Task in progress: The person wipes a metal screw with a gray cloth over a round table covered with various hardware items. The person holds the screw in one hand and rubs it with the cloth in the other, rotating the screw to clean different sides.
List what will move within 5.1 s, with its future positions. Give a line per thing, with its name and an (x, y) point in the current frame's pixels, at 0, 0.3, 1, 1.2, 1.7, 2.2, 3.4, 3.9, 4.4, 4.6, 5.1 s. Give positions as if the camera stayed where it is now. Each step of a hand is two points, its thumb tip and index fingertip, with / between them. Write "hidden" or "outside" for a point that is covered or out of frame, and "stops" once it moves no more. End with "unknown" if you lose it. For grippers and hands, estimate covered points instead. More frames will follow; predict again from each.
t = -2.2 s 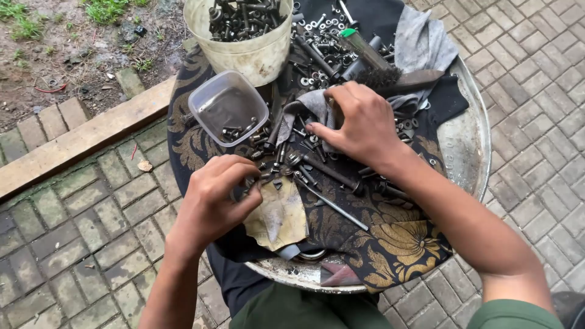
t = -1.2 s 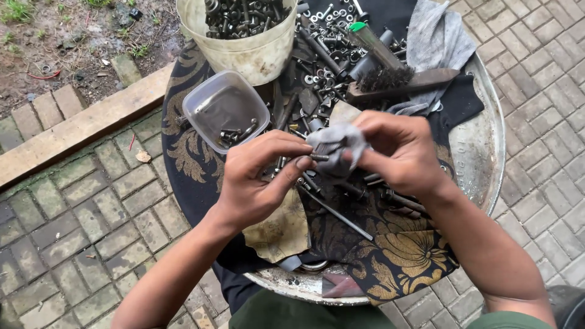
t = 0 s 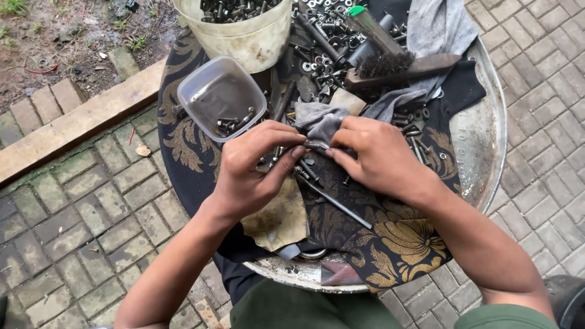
small metal screw: (312, 146) (312, 146) (315, 156) (320, 163) (324, 174) (323, 168) (326, 169) (332, 164) (332, 179) (334, 174) (339, 175)
gray cloth: (322, 122) (321, 121) (312, 131) (314, 134) (314, 142) (313, 143) (331, 161) (336, 177) (331, 163) (340, 167) (341, 157)
left hand: (302, 144)/(308, 141) (306, 146)/(310, 144) (313, 156)/(317, 153) (315, 163)/(318, 162) (320, 175)/(323, 176) (318, 173)/(322, 172) (316, 169)/(322, 164) (330, 169)/(327, 158) (331, 188)/(321, 189) (326, 174)/(329, 189) (333, 166)/(332, 196)
right hand: (331, 151)/(336, 148) (347, 128)/(347, 135) (321, 153)/(319, 147) (326, 161)/(325, 154) (330, 176)/(331, 175) (331, 157)/(333, 173) (331, 175)/(338, 181) (343, 140)/(358, 182) (340, 175)/(348, 187) (328, 189)/(343, 176) (342, 189)/(347, 170)

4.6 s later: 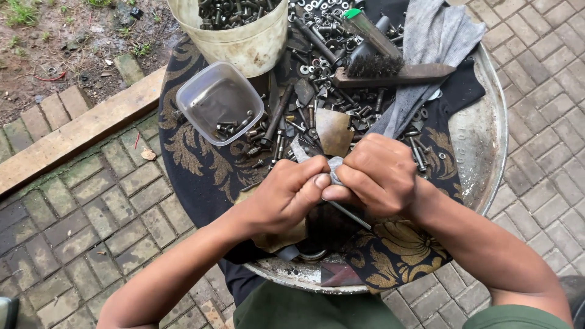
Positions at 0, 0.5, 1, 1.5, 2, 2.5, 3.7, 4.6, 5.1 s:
small metal screw: (330, 175) (335, 176) (331, 175) (325, 176) (315, 175) (319, 172) (320, 165) (320, 159) (318, 164)
gray cloth: (335, 168) (335, 159) (345, 158) (331, 165) (322, 174) (329, 187) (333, 182) (324, 165) (323, 165)
left hand: (321, 176)/(325, 190) (328, 168)/(328, 197) (324, 185)/(326, 174) (319, 183)/(321, 174) (317, 178)/(313, 176) (318, 181)/(312, 173) (318, 174)/(317, 167) (317, 166)/(320, 159) (313, 168)/(320, 162)
right hand: (322, 190)/(338, 177) (336, 190)/(341, 171) (367, 127)/(359, 144) (335, 145)/(331, 162) (323, 169)/(319, 171) (327, 166)/(323, 171) (331, 164)/(332, 165) (329, 162)/(330, 164) (323, 166)/(329, 173)

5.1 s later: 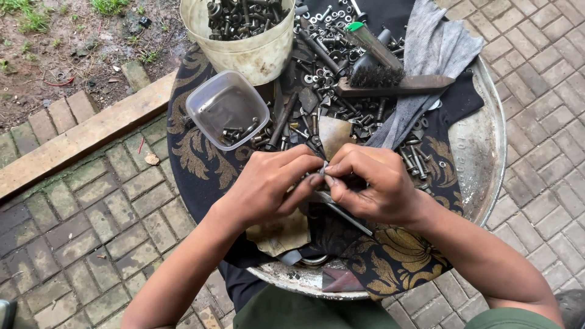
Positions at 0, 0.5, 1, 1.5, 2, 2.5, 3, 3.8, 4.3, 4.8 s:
small metal screw: (323, 171) (323, 172) (321, 171) (328, 172) (333, 173) (332, 182) (328, 183) (330, 183) (320, 170) (322, 177)
gray cloth: (327, 172) (326, 174) (325, 174) (335, 179) (340, 178) (336, 168) (324, 172) (326, 174) (329, 175) (332, 194)
left hand: (318, 174)/(324, 169) (323, 178)/(318, 178) (316, 174)/(323, 169) (325, 184)/(324, 178) (323, 182)/(326, 177) (323, 186)/(326, 178) (323, 186)/(325, 181) (321, 186)/(324, 181) (318, 175)/(320, 171) (319, 181)/(318, 180)
right hand: (327, 173)/(333, 180) (331, 172)/(334, 177) (328, 175)/(333, 180) (336, 163)/(332, 162) (339, 160)/(333, 150) (352, 158)/(348, 149) (335, 181)/(332, 179) (338, 183)/(338, 185) (330, 176)/(325, 169) (332, 212)/(339, 218)

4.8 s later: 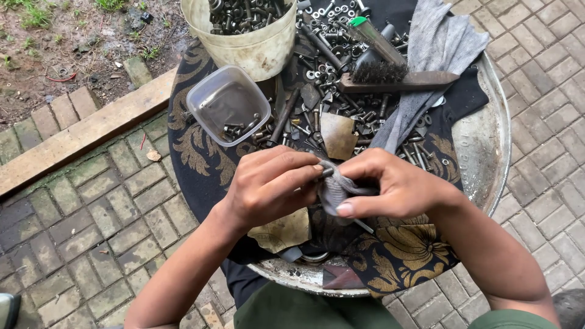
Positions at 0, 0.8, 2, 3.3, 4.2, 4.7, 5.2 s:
small metal screw: (325, 173) (321, 186) (331, 206) (331, 194) (330, 186) stops
gray cloth: (335, 190) (336, 170) (348, 197) (348, 184) (342, 182) stops
left hand: (322, 176)/(321, 175) (319, 187)/(318, 184) (331, 210)/(332, 199) (328, 202)/(323, 184) (329, 183)/(325, 184) (326, 185)/(324, 186) (329, 188)/(326, 187)
right hand: (335, 208)/(342, 214) (340, 181)/(331, 174) (338, 208)/(329, 209) (339, 190)/(332, 188) (335, 184)/(344, 188) (341, 187)/(348, 188) (343, 182)/(339, 184)

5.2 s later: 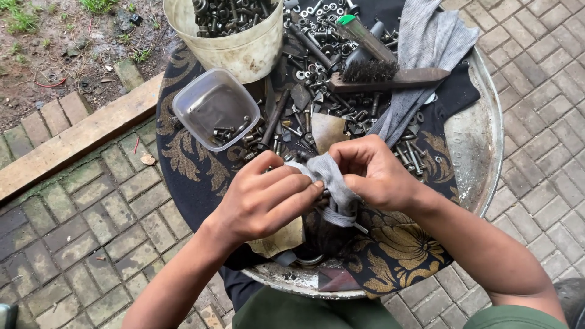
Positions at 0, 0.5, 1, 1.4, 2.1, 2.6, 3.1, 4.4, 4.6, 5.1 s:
small metal screw: (324, 191) (316, 193) (315, 191) (313, 188) (312, 187) (315, 186) (319, 189) (318, 179) stops
gray cloth: (335, 186) (323, 176) (313, 173) (317, 171) (315, 171) (315, 171) (330, 176) (322, 167) (323, 171) (321, 172)
left hand: (319, 192)/(316, 191) (322, 193)/(313, 189) (312, 190)/(307, 194) (320, 189)/(315, 183) (313, 184)/(314, 192) (312, 187)/(312, 195) (318, 191)/(313, 193) (316, 175)/(321, 177) (312, 177)/(320, 179) (318, 190)/(315, 183)
right hand: (335, 185)/(330, 187) (318, 197)/(328, 194) (323, 190)/(336, 191) (327, 186)/(343, 189) (324, 179)/(337, 189) (322, 180)/(336, 190) (329, 152)/(336, 164) (333, 174)/(340, 180) (334, 179)/(343, 181) (333, 186)/(345, 190)

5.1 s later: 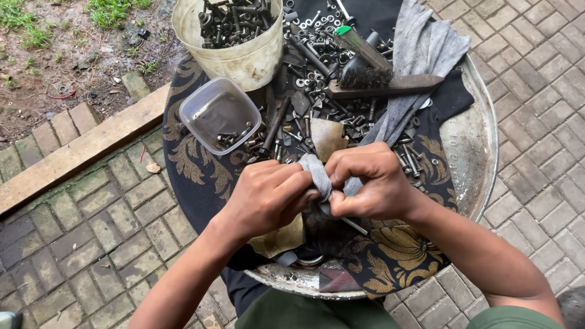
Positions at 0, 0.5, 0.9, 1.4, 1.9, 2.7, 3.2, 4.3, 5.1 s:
left hand: (314, 192)/(311, 185) (312, 188)/(303, 193) (318, 192)/(311, 190) (318, 190)/(317, 182) (307, 182)/(317, 174) (310, 180)/(314, 174) (307, 183)/(312, 191) (307, 183)/(311, 182) (305, 186)/(305, 197)
right hand: (329, 189)/(340, 192) (323, 187)/(336, 198) (328, 188)/(342, 196) (329, 184)/(340, 191) (326, 180)/(338, 186) (329, 180)/(338, 185) (327, 183)/(333, 184) (324, 183)/(333, 189) (333, 176)/(335, 176)

